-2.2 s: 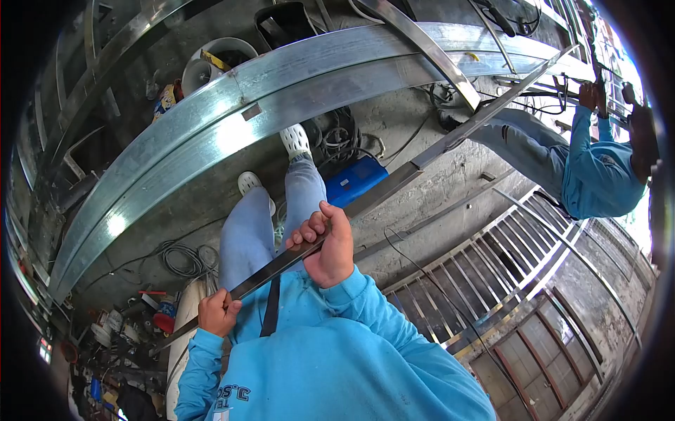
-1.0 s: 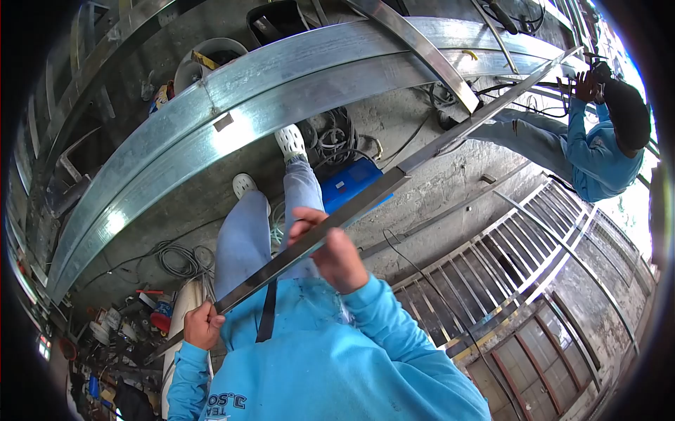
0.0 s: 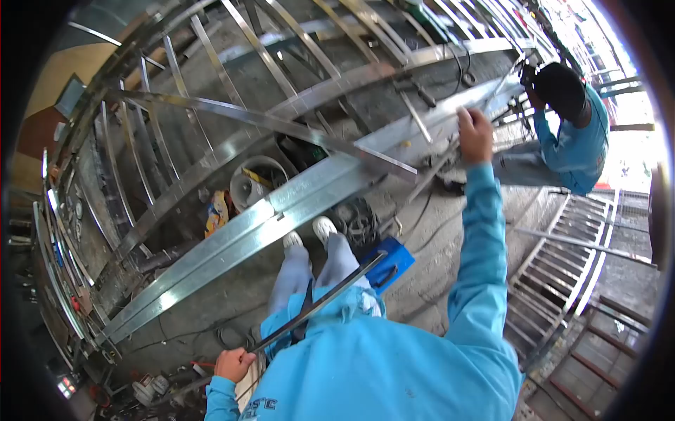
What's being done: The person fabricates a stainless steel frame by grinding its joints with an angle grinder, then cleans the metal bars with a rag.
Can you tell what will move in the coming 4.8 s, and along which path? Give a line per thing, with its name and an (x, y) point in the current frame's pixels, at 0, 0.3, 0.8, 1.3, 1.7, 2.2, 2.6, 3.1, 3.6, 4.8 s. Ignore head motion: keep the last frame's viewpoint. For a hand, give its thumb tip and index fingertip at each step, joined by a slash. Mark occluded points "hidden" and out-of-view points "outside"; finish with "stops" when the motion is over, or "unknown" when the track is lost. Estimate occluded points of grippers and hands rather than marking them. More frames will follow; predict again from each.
rectangular stainless steel tube: (283, 330) (293, 327) (318, 289) (318, 293) (317, 294) (320, 297) (307, 309) (298, 306) (279, 313) (302, 298)
left hand: (256, 355)/(242, 361) (259, 357)/(243, 361) (262, 344)/(242, 351) (262, 361)/(250, 364) (262, 368)/(253, 369) (263, 371)/(256, 372) (266, 356)/(251, 365) (265, 351)/(251, 360) (259, 344)/(247, 353) (257, 342)/(241, 351)
right hand: (461, 110)/(461, 111) (429, 105)/(432, 107) (389, 257)/(374, 259) (359, 250)/(350, 255) (358, 247)/(349, 254) (357, 247)/(349, 254) (427, 220)/(406, 222) (448, 219)/(442, 218) (549, 394)/(612, 364) (441, 163)/(425, 170)

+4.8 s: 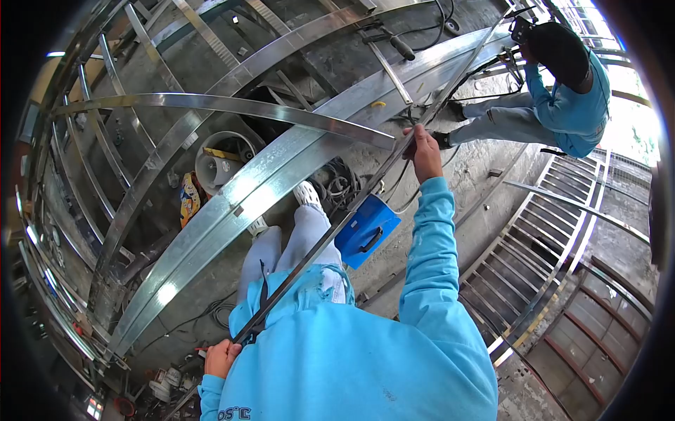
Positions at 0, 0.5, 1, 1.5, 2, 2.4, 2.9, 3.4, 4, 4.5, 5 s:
rectangular stainless steel tube: (276, 297) (198, 350) outside (135, 405) (151, 397) (153, 370) (151, 339) (188, 372) (267, 374) stops
left hand: (241, 344)/(229, 353) (238, 344)/(232, 354) (234, 344)/(232, 351) (213, 341)/(210, 344) (193, 311)/(199, 310) (194, 287)/(191, 292) (186, 277)/(187, 279) (242, 297)/(235, 292) (313, 261)/(307, 260) (457, 197)/(448, 202) (485, 167)/(479, 168)
right hand: (424, 125)/(405, 133) (410, 201)/(402, 210) (339, 234)/(343, 234) (338, 270)/(343, 264) (325, 322)/(329, 319) (335, 320)/(335, 317) (340, 325)/(341, 322) (394, 317)/(399, 311) (480, 288)/(475, 293) (513, 278)/(500, 279) (539, 182)/(535, 182)

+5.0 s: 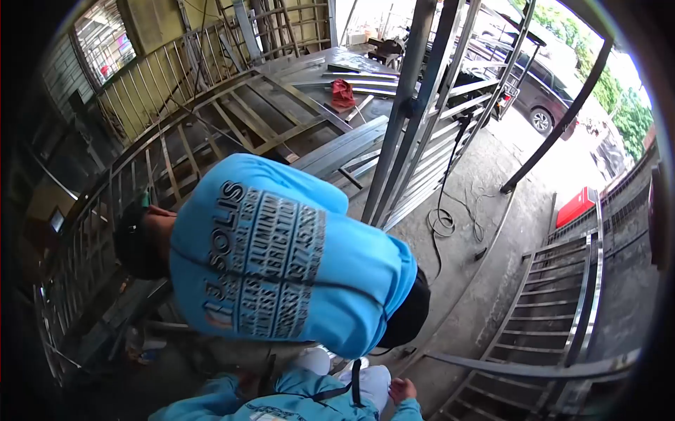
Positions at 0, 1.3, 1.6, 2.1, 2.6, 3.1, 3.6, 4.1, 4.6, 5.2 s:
red rag: (342, 95) (342, 95) (341, 88) (343, 94) (298, 62) (302, 151) (303, 224) (308, 314) (317, 395) (185, 390)
left hand: (256, 370)/(251, 371) (332, 257)/(330, 259) (238, 210)/(232, 212) (251, 187)/(248, 191) (369, 273)/(371, 277) (451, 312)/(451, 309) (433, 359)/(433, 357) (373, 402)/(371, 401) (311, 420)/(308, 411) (159, 410)/(155, 406)
right hand: (399, 374)/(392, 375) (311, 131)/(310, 132) (325, 92)/(331, 93) (336, 99)/(338, 99) (295, 33)/(303, 33) (325, 180)/(321, 173) (416, 270)/(416, 266) (399, 324)/(400, 320) (300, 417)/(301, 420) (168, 393)/(166, 397)

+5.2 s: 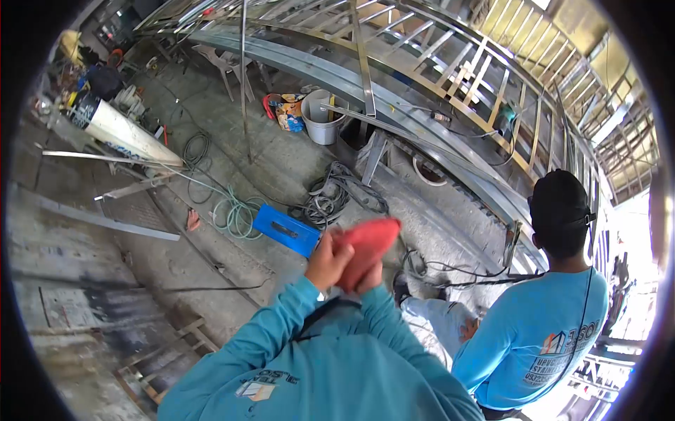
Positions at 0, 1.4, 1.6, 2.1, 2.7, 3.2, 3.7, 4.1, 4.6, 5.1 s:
rectangular stainless steel tube: (244, 79) (244, 79) (244, 79) (244, 79) (243, 27) (261, 47) (269, 101) stops
red rag: (366, 248) (343, 186) (364, 169) (372, 133) (387, 164) (378, 156) (375, 149) (373, 153) stops
left hand: (350, 249)/(341, 230) (280, 90)/(287, 96) (256, 99)/(260, 104) (212, 64)/(214, 66) (245, 35)/(244, 37) (257, 53)/(258, 65) (259, 93)/(247, 97) (261, 99)/(249, 99) (262, 97)/(249, 100) (262, 91)/(249, 94)
right hand: (374, 245)/(355, 235) (355, 170)/(362, 165) (378, 158)/(381, 151) (386, 116)/(391, 118) (405, 145)/(403, 147) (405, 141)/(399, 143) (400, 127)/(393, 127) (399, 122)/(397, 127) (398, 123)/(399, 128) (391, 121)/(396, 126)

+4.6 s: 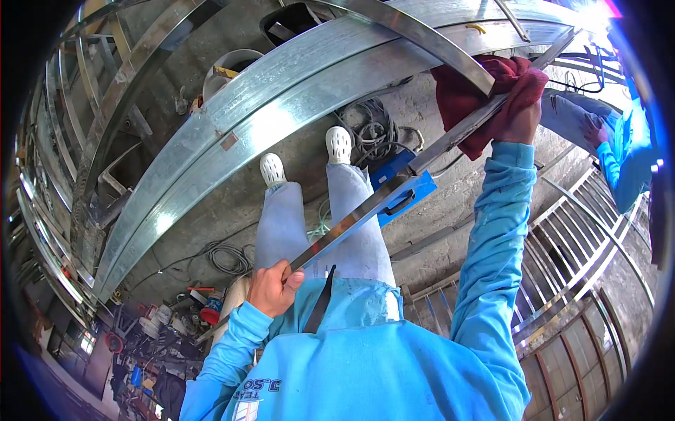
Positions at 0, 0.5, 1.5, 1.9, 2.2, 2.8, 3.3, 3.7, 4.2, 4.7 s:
left hand: (305, 275)/(283, 281) (300, 282)/(280, 288) (287, 280)/(261, 283) (283, 284)/(255, 289) (286, 299)/(254, 306) (284, 303)/(251, 307) (283, 304)/(248, 309) (289, 312)/(256, 319) (290, 312)/(258, 319) (294, 314)/(262, 321)
right hand: (542, 74)/(516, 57) (528, 75)/(513, 61) (538, 77)/(517, 58) (537, 75)/(516, 57) (540, 78)/(513, 58) (538, 82)/(513, 62) (534, 80)/(514, 64) (528, 80)/(516, 64) (523, 82)/(513, 66) (488, 88)/(516, 72)

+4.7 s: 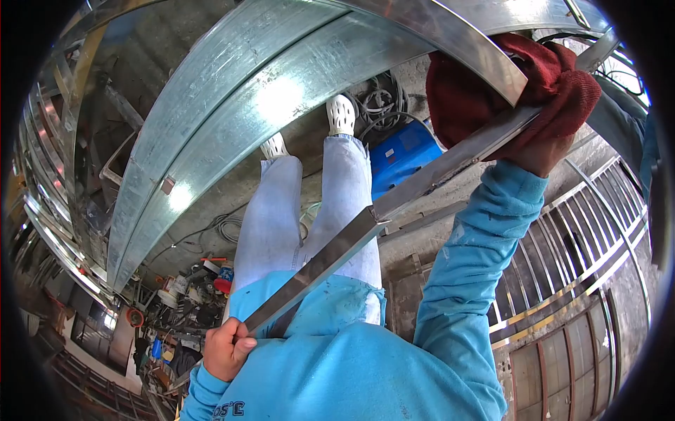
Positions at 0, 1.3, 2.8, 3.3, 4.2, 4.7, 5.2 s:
rectangular stainless steel tube: (283, 300) hidden (248, 303) (291, 271) (305, 261) (290, 265) (274, 256)
red rag: (506, 97) (445, 199) (246, 306) (289, 285) (298, 284) (353, 232) (342, 226)
left hand: (260, 344)/(239, 339) outside/(111, 403) (217, 307)/(238, 291) (261, 300)/(271, 282) (279, 286)/(275, 285) (273, 287)/(267, 285) (252, 288)/(255, 282)
right hand: (517, 81)/(561, 66) (440, 171)/(454, 145) (215, 310)/(223, 313) (254, 285)/(263, 288) (281, 260)/(286, 257) (378, 229)/(401, 218) (382, 227)/(392, 218)

